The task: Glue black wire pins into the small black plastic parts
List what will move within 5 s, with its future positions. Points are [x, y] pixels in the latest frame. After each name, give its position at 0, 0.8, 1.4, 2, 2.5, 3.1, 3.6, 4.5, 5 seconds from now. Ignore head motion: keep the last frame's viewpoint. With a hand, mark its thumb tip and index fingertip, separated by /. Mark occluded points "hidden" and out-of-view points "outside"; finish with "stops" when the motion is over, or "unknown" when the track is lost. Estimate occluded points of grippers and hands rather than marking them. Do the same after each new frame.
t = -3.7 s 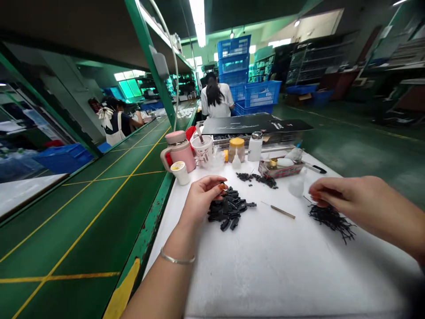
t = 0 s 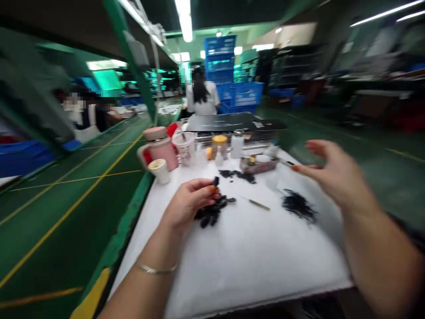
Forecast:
white glue bottle with needle tip: [272, 180] [267, 156] [266, 170] [262, 175] [261, 176] [261, 177] [261, 177] [252, 188] [244, 192]
small black plastic part: [216, 183] [222, 187] [226, 196] [229, 199] [229, 200] [229, 200] [229, 199] [231, 198] [234, 206]
left hand: [218, 188]/[216, 183] [223, 193]/[223, 188] [227, 199]/[228, 195] [230, 203]/[232, 199] [230, 204]/[232, 200] [230, 204]/[232, 201] [230, 204]/[232, 201] [232, 201]/[233, 197] [232, 204]/[234, 196]
right hand: [297, 166]/[308, 147] [261, 155]/[260, 152] [259, 173]/[259, 168] [258, 176]/[254, 174] [255, 179]/[253, 176] [255, 179]/[253, 177] [255, 179]/[253, 176] [239, 184]/[242, 187] [234, 204]/[237, 197]

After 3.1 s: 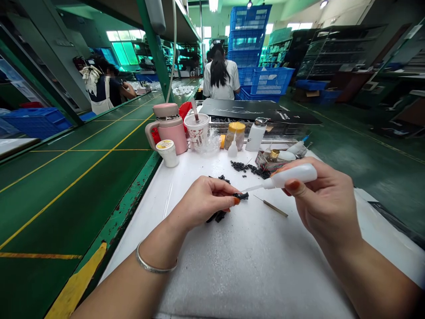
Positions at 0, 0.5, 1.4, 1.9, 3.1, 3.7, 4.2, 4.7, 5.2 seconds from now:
white glue bottle with needle tip: [292, 175] [292, 175] [273, 187] [262, 190] [318, 168] [327, 168] [334, 164] [320, 177] [312, 200]
small black plastic part: [242, 196] [241, 195] [245, 195] [247, 205] [283, 170] [295, 170] [305, 168] [294, 180] [284, 203]
left hand: [243, 202]/[245, 198] [243, 201]/[245, 197] [246, 199]/[247, 193] [245, 201]/[248, 192] [232, 190]/[231, 186] [238, 176]/[241, 173] [248, 174]/[246, 181] [269, 178]/[264, 174] [265, 196]/[254, 190]
right hand: [284, 177]/[280, 174] [284, 177]/[280, 173] [257, 180]/[259, 184] [249, 203]/[251, 195] [285, 164]/[284, 177] [300, 165]/[306, 180] [309, 160]/[311, 176] [297, 174]/[298, 189] [288, 203]/[289, 212]

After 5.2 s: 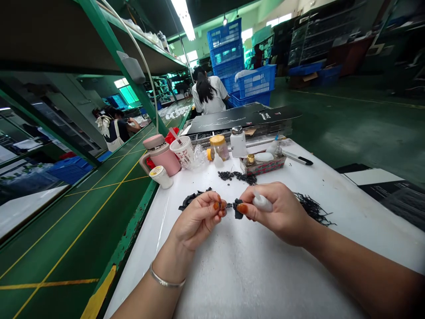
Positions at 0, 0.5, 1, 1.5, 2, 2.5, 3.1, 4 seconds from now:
white glue bottle with needle tip: [262, 202] [258, 218] [258, 216] [258, 212] [256, 214] stops
small black plastic part: [238, 209] [233, 224] [234, 221] [234, 218] [232, 221] stops
left hand: [222, 205]/[219, 201] [224, 215]/[218, 210] [225, 215]/[220, 211] [222, 212]/[219, 207] [222, 214]/[219, 212] [224, 215]/[219, 212] stops
right hand: [238, 209]/[246, 216] [235, 224]/[237, 228] [239, 222]/[240, 228] [237, 218]/[245, 227] [236, 220]/[243, 229] [235, 222]/[246, 231] [234, 220]/[246, 230] [235, 221]/[243, 230]

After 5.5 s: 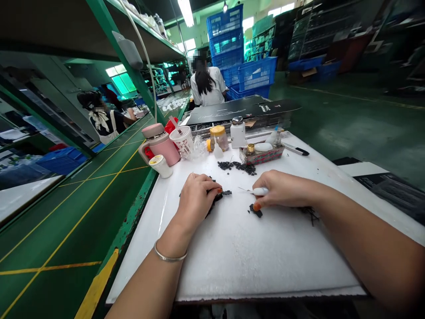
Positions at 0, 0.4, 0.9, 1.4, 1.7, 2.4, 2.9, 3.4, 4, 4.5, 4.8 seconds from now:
white glue bottle with needle tip: [260, 191] [291, 174] [287, 170] [282, 166] [278, 162] [246, 207] [253, 192] [264, 169] [264, 160] [259, 164] [261, 163]
small black plastic part: hidden hidden [210, 177] [208, 180] [218, 187] [229, 196] [231, 198] [227, 192] stops
left hand: [220, 188]/[223, 187] [224, 189]/[227, 187] [214, 179]/[217, 171] [211, 180]/[209, 174] [219, 186]/[218, 181] [232, 194]/[230, 191] [234, 197]/[233, 195] [231, 194]/[229, 191] [230, 193]/[226, 179] stops
right hand: [254, 207]/[263, 205] [292, 185]/[288, 185] unknown

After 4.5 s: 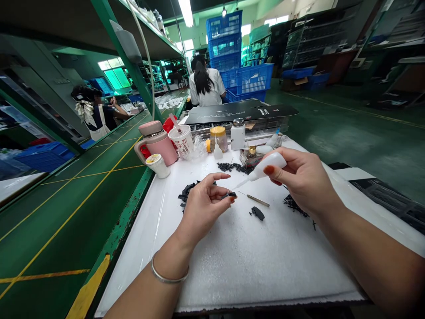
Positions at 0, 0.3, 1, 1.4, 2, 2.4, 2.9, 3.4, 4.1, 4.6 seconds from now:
white glue bottle with needle tip: [268, 166] [269, 165] [271, 170] [253, 190] [282, 157] [287, 157] [278, 173] [273, 186] [277, 187] [271, 195]
small black plastic part: [231, 194] [231, 194] [230, 190] [233, 190] [262, 167] [265, 167] [254, 182] [246, 194] [249, 194] [243, 202]
left hand: [236, 197]/[230, 178] [236, 197]/[230, 178] [236, 193]/[225, 172] [240, 194]/[223, 170] [215, 168]/[214, 165] [228, 173]/[230, 179] [237, 176]/[234, 176] [231, 185]/[228, 182] [233, 190]/[226, 186] [234, 193]/[228, 192]
right hand: [261, 167]/[264, 170] [264, 166]/[264, 168] [251, 182]/[258, 169] [238, 190]/[237, 192] [261, 161]/[271, 172] [265, 160]/[272, 172] [255, 180]/[261, 189] [247, 190]/[253, 200] [251, 193]/[256, 199] [247, 198]/[250, 208]

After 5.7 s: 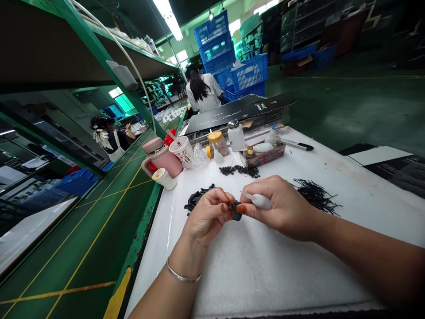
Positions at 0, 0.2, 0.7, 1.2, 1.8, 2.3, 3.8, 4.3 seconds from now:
white glue bottle with needle tip: [260, 201] [260, 201] [259, 199] [257, 200] [255, 202] [254, 210] [289, 174] [276, 165]
small black plastic part: [236, 211] [237, 211] [238, 210] [238, 210] [238, 210] [251, 228] [248, 225] [248, 225]
small black plastic part: hidden hidden hidden hidden hidden hidden [214, 190] [227, 200]
left hand: [231, 205]/[225, 202] [232, 205]/[225, 202] [232, 206]/[225, 201] [233, 205]/[227, 202] [236, 208]/[227, 207] [201, 181]/[203, 179] [216, 188]/[217, 179] [226, 197]/[228, 189]
right hand: [240, 206]/[248, 216] [240, 206]/[248, 216] [241, 205]/[251, 215] [244, 207]/[254, 216] [243, 208]/[248, 216] [252, 224]/[259, 228] [299, 183]/[290, 184] [255, 177]/[255, 178]

